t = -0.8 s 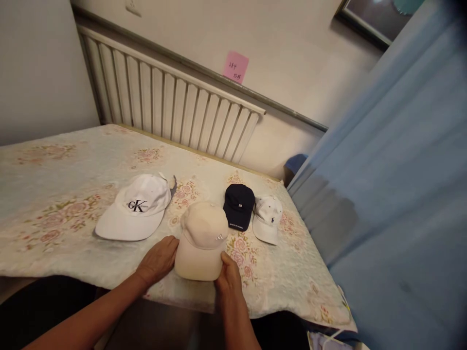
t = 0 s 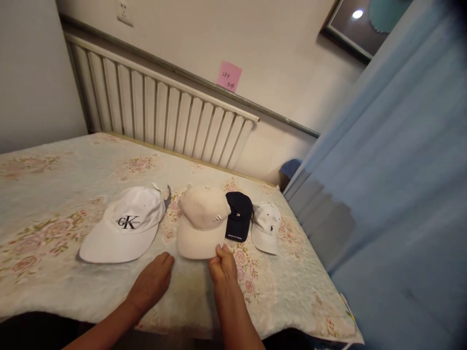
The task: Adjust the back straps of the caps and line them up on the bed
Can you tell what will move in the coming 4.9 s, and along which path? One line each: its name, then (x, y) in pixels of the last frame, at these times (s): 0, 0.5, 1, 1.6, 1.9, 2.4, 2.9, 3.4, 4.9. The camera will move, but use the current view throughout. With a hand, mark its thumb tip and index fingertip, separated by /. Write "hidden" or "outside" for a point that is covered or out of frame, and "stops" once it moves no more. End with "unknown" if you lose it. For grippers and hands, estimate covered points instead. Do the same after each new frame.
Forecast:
beige baseball cap: (203, 221) (205, 198) (204, 203) stops
left hand: (167, 268)/(171, 270) (164, 271)/(173, 269) (165, 270)/(173, 269) (165, 269)/(172, 269) (165, 268)/(172, 269) (166, 268)/(172, 269) (166, 269)/(172, 269) (169, 267)/(172, 267) (122, 262)/(122, 266)
right hand: (215, 244)/(218, 237) (209, 209)/(212, 208) (211, 219)/(215, 219) (210, 220)/(214, 219) (207, 226)/(212, 223) (207, 227)/(214, 225) (208, 234)/(213, 230) (202, 271)/(202, 257) (249, 284)/(252, 271)

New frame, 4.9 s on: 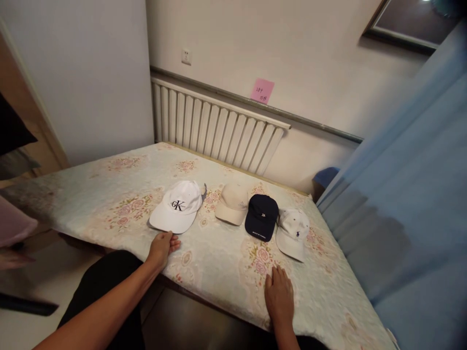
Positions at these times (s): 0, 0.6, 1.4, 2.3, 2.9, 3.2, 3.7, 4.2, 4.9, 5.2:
white CK logo cap: (178, 206) (178, 206) (178, 206) (178, 206) (179, 205) (183, 204) (189, 202) (212, 216) (239, 254) (249, 265)
left hand: (173, 232)/(173, 234) (171, 230)/(171, 232) (170, 228)/(169, 231) (158, 222)/(153, 225) (162, 217)/(152, 218) unknown

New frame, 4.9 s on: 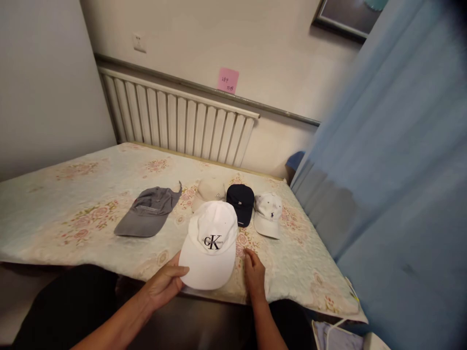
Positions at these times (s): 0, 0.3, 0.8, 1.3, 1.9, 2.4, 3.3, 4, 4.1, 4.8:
white CK logo cap: (211, 244) (224, 253) (230, 257) (228, 258) (226, 264) (224, 265) (227, 258) (230, 254) (228, 255) (219, 253)
left hand: (190, 269)/(197, 244) (204, 280)/(213, 251) (214, 243)/(224, 241) (210, 232)/(223, 233) (206, 230)/(219, 228) (205, 233)/(216, 229) (204, 248)/(215, 247) (202, 262)/(207, 254) (199, 257)/(203, 252) (191, 246)/(190, 247)

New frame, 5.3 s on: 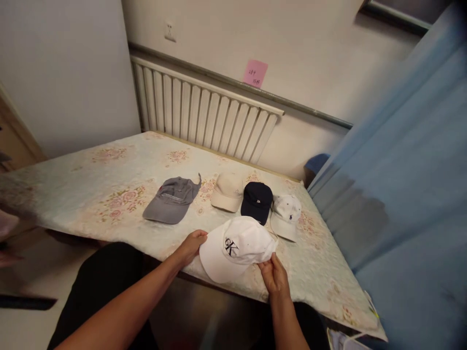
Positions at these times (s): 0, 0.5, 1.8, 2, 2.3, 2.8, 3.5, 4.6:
white CK logo cap: (236, 248) (236, 249) (236, 249) (232, 249) (225, 235) (225, 237) (215, 233) (214, 233)
left hand: (211, 239)/(209, 239) (209, 240)/(208, 238) (210, 238)/(208, 237) (208, 236)/(205, 233) (194, 221)/(194, 220) (198, 233)/(198, 223) (186, 229)/(183, 220) (186, 233)/(185, 223)
right hand: (273, 252)/(268, 244) (270, 252)/(267, 245) (269, 252)/(268, 245) (267, 252)/(267, 248) (261, 252)/(261, 247) (258, 253)/(259, 245) (261, 251)/(261, 252) (251, 229)/(253, 231)

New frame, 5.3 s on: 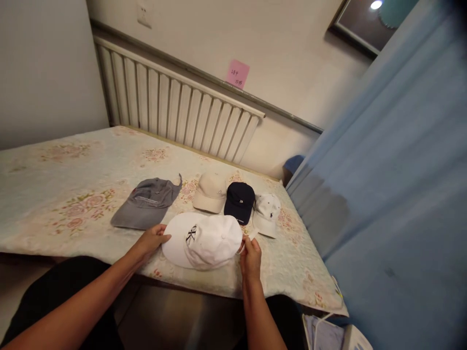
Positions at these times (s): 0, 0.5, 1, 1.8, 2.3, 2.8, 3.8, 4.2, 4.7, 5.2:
white CK logo cap: (204, 240) (202, 237) (197, 242) (189, 242) (185, 248) (182, 242) (185, 246) (188, 243) (183, 247) (183, 246)
left hand: (173, 234)/(172, 230) (176, 217)/(176, 212) (159, 221)/(158, 215) (193, 260)/(198, 259) (188, 266)/(191, 261) (189, 264)/(190, 259) (192, 268)/(195, 263) (188, 268)/(191, 260) (185, 271)/(187, 262) (186, 274)/(188, 264)
right hand: (246, 236)/(244, 236) (247, 232)/(241, 233) (232, 236)/(224, 238) (223, 246)/(218, 246) (218, 249)/(216, 254) (196, 264)/(196, 263) (211, 245)/(210, 247) (234, 225)/(232, 228) (208, 252)/(207, 258) (203, 258)/(202, 265)

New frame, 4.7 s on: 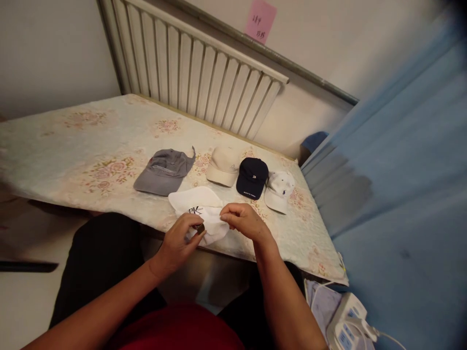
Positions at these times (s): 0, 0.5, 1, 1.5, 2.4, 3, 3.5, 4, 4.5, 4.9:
white CK logo cap: (199, 211) (199, 210) (198, 210) (196, 209) (197, 212) (198, 215) (200, 216) (199, 217) (200, 209) (206, 200)
left hand: (201, 231)/(202, 224) (201, 234)/(204, 226) (203, 235)/(205, 227) (202, 236)/(204, 228) (194, 223)/(190, 231) (198, 224)/(191, 226) (196, 226)/(190, 227) (194, 230)/(196, 229) (202, 230)/(202, 231) (220, 225)/(219, 226)
right hand: (223, 216)/(222, 222) (217, 222)/(216, 228) (211, 225)/(210, 230) (212, 226)/(204, 227) (220, 221)/(218, 221) (226, 218)/(222, 219) (241, 211)/(239, 208) (235, 219)/(230, 209) (229, 202)/(221, 202) (239, 191)/(232, 186)

